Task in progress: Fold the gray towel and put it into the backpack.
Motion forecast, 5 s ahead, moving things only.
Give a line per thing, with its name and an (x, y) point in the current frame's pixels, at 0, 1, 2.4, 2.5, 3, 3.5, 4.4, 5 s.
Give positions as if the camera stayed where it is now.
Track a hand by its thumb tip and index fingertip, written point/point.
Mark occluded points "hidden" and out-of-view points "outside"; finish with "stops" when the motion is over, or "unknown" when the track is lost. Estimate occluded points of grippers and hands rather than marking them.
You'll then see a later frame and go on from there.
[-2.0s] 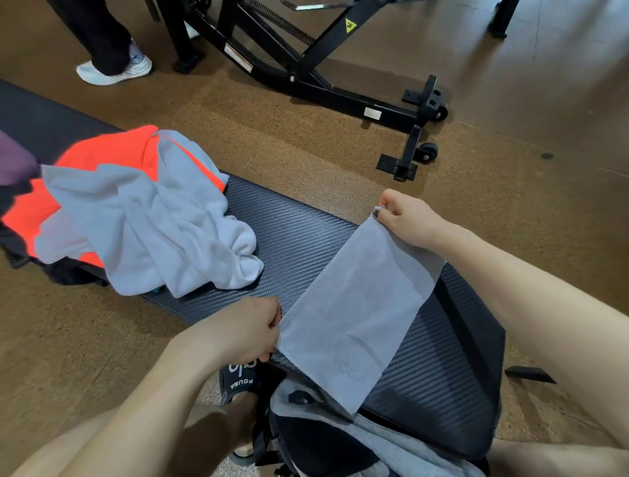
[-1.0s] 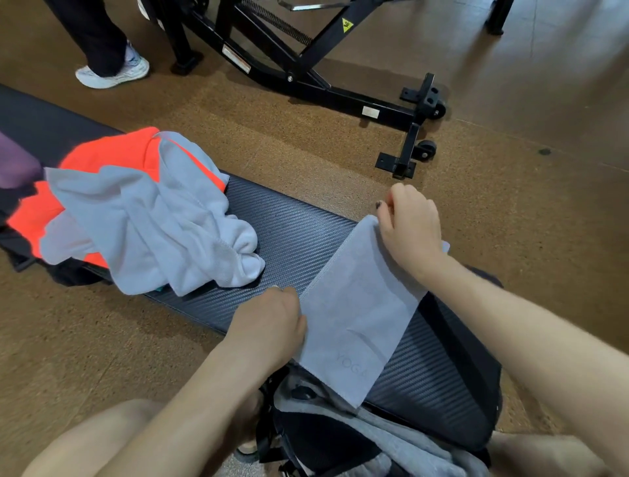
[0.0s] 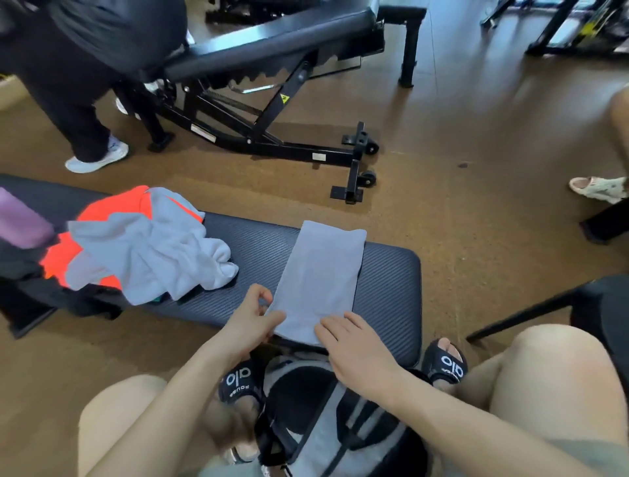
gray towel: (319, 279) (330, 300) (328, 287) (328, 286) (328, 286) (328, 285) (326, 269) (327, 267)
left hand: (284, 314)/(270, 305) (291, 372)/(307, 347) (297, 305)/(281, 328) (297, 306)/(282, 331) (296, 304)/(289, 324) (305, 312)/(310, 311) (296, 279)/(293, 270) (297, 277)/(296, 263)
right hand: (340, 357)/(325, 336) (370, 353)/(350, 336) (368, 303)/(371, 319) (368, 304)/(372, 319) (370, 309)/(372, 306) (365, 319)/(359, 309) (361, 266)/(364, 271) (364, 271)/(367, 268)

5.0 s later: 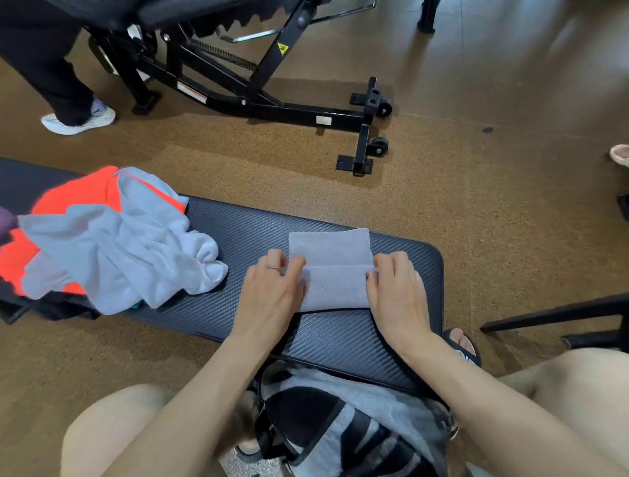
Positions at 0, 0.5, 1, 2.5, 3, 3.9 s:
gray towel: (332, 270) (332, 265) (336, 284) (399, 373) (340, 428) (346, 432)
gray and black backpack: (351, 428) (351, 428) (351, 428) (353, 454) outside (335, 472)
left hand: (297, 281)/(296, 265) (309, 304)/(311, 278) (304, 277)/(302, 279) outside outside (331, 448)/(314, 417)
right hand: (376, 275)/(380, 271) (360, 300)/(357, 270) (356, 262)/(358, 255) (394, 372)/(410, 332) (361, 445)/(353, 399) (364, 469)/(368, 431)

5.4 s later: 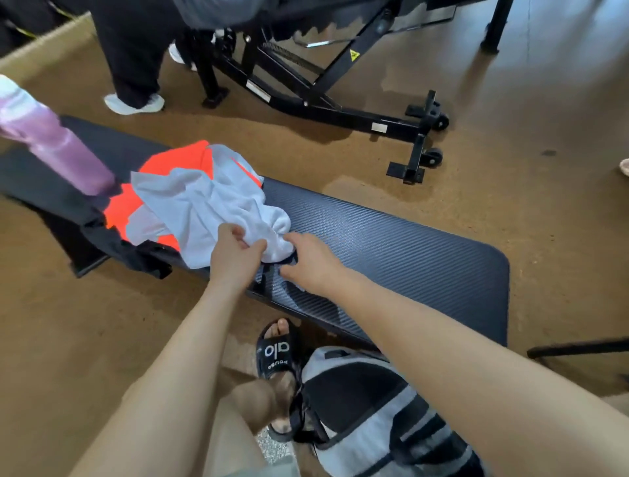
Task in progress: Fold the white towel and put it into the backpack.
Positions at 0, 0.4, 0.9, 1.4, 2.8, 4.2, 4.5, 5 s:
white towel: (211, 214) (228, 218) (456, 353) (584, 371) outside (542, 322) (604, 419) (607, 420)
left hand: (262, 242)/(244, 232) (279, 256)/(283, 214) (394, 247)/(360, 262) (506, 223)/(486, 244) (502, 296)/(484, 300) (448, 238)/(441, 241) (483, 248)/(484, 239) (482, 266)/(472, 266)
right hand: (282, 269)/(282, 249) (308, 260)/(318, 265) (450, 249)/(478, 264) (497, 290)/(522, 272) (573, 240)/(559, 229) (580, 261)/(585, 222) (508, 303)/(505, 263) (510, 280)/(518, 270)

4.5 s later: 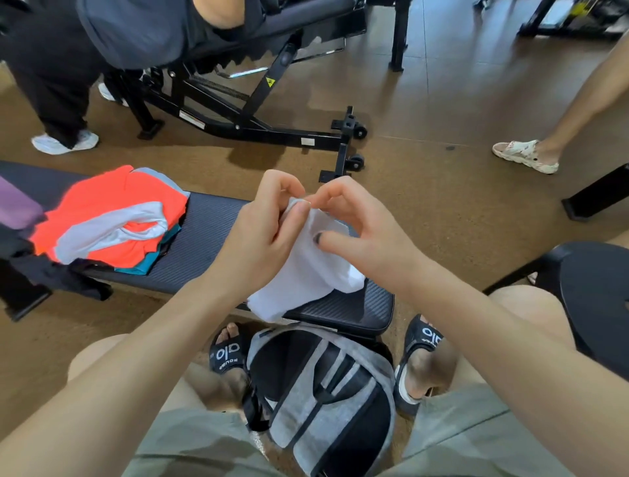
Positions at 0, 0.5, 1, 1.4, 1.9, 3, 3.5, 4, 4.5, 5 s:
white towel: (307, 264) (310, 263) (320, 262) (329, 258) (351, 242) (311, 204) (302, 210) (302, 198) (305, 252) (308, 259)
left hand: (302, 203)/(298, 197) (299, 214)/(294, 216) (311, 236)/(305, 235) (319, 246)/(311, 243) (302, 296)/(274, 301) (202, 171)/(198, 171) (208, 171)/(210, 171) (215, 220)/(217, 218) (235, 297)/(237, 296) (227, 319)/(240, 304)
right hand: (323, 237)/(315, 210) (327, 223)/(328, 215) (329, 205)/(330, 205) (342, 197)/(343, 196) (387, 167)/(388, 167) (428, 148)/(417, 143) (406, 155)/(389, 149) (392, 196)/(386, 196) (377, 293)/(374, 293) (375, 315)/(374, 312)

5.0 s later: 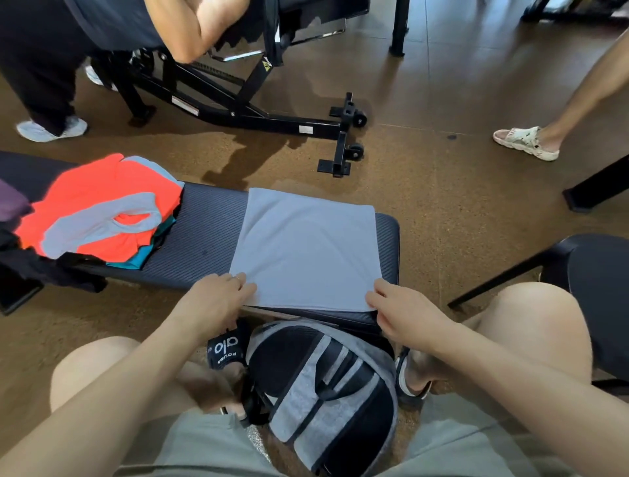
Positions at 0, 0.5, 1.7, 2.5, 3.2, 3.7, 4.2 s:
left hand: (225, 315)/(238, 300) (286, 310)/(294, 306) (304, 308)/(305, 307) (305, 320)/(304, 315) (295, 232)/(288, 209) (332, 242)/(331, 213) (371, 336)/(368, 321)
right hand: (378, 311)/(377, 308) (359, 306)/(362, 308) (352, 315)/(356, 315) (351, 325)/(354, 325) (333, 243)/(342, 219) (355, 208)/(360, 193) (371, 209)/(386, 210)

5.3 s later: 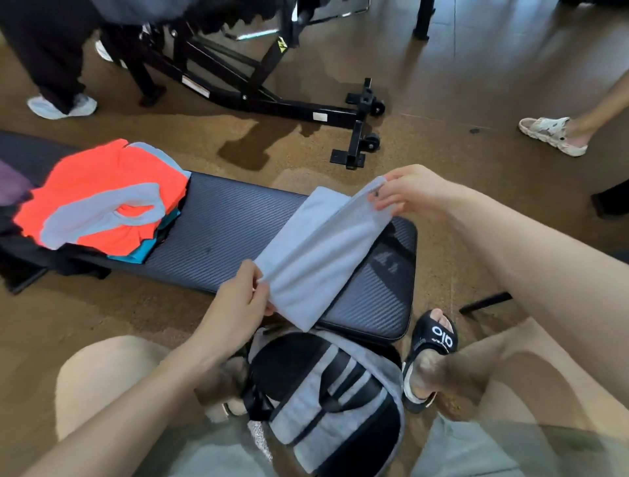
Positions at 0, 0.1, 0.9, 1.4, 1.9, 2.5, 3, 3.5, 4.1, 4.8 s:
white towel: (316, 256) (314, 252) (307, 249) (308, 257) (311, 256) (308, 254) (304, 253) (296, 265) (299, 267) (298, 272)
left hand: (264, 279)/(260, 289) (252, 272)/(247, 282) (245, 274)/(234, 279) (249, 272)/(242, 265) (256, 257)/(252, 253) (257, 262)/(252, 258) (248, 296)/(259, 293) (264, 279)/(262, 268) (289, 246)/(284, 218) (270, 205)/(279, 199)
right hand: (377, 197)/(376, 197) (367, 185)/(365, 190) (331, 174)/(339, 181) (326, 186)/(335, 193) (320, 190)/(326, 199) (317, 182)/(319, 181) (302, 350)/(282, 293) (303, 282)/(307, 245) (311, 223)/(325, 197) (293, 231)/(298, 204)

